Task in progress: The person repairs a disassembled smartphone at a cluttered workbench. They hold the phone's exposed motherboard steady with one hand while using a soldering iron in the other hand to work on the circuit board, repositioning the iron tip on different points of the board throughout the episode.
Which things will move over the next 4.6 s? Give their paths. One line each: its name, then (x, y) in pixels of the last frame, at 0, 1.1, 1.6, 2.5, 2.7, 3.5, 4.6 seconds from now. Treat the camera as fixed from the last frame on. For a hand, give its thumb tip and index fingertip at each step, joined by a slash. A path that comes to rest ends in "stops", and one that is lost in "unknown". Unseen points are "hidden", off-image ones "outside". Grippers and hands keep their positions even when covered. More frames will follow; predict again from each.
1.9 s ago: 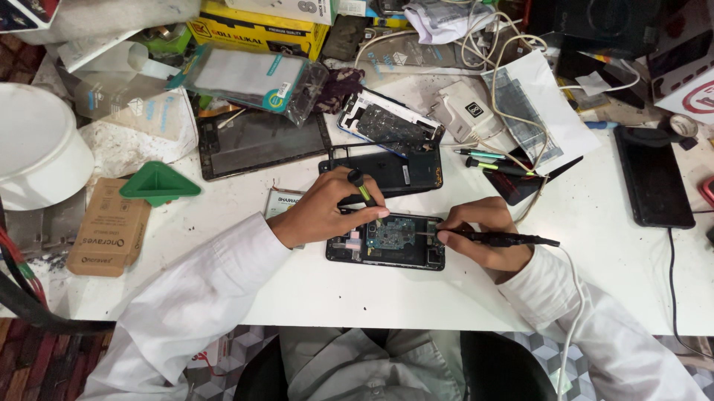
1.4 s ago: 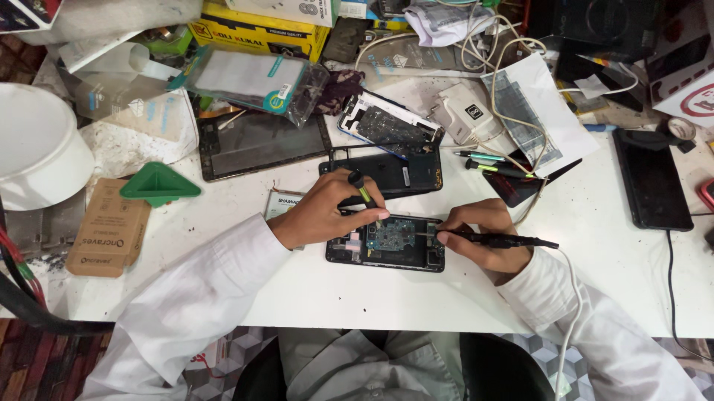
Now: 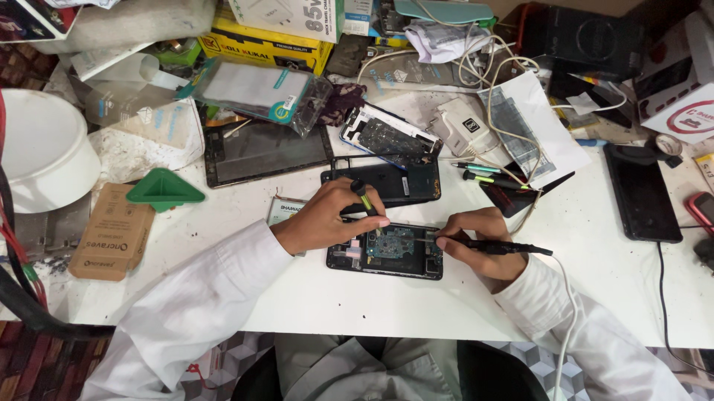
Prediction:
black soldering iron: (490, 246) (480, 236) (497, 223) (490, 229) (489, 228) stops
black and green screwdriver: (365, 200) (366, 200) (365, 202) (364, 203) (363, 202) (389, 208) (373, 204)
left hand: (384, 226)/(376, 221) (385, 226)/(378, 219) (385, 227)/(377, 222) (385, 228)/(376, 224) (382, 228)/(372, 224) (398, 234)/(392, 225) (384, 231)/(356, 226)
right hand: (442, 246)/(448, 241) (440, 238)/(442, 228) (453, 228)/(454, 225) (444, 230)/(452, 237) (445, 230)/(452, 238) (447, 224)/(459, 232) (445, 227)/(453, 238)

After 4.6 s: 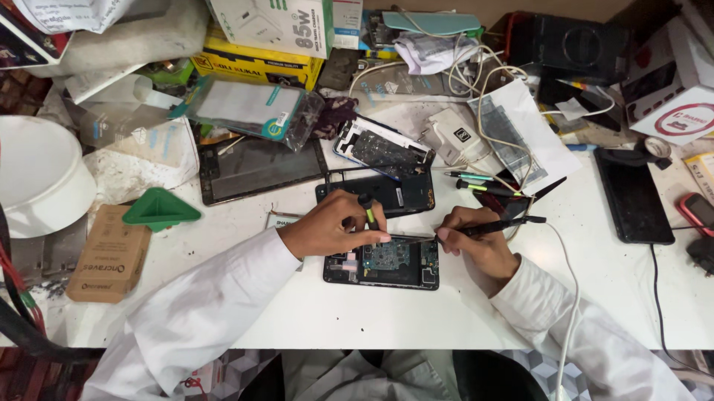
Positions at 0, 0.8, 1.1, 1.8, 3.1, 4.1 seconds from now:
left hand: (381, 240)/(353, 236) (382, 242)/(351, 238) (383, 241)/(351, 237) (383, 239)/(350, 236) (390, 240)/(383, 233) (389, 240)/(384, 231)

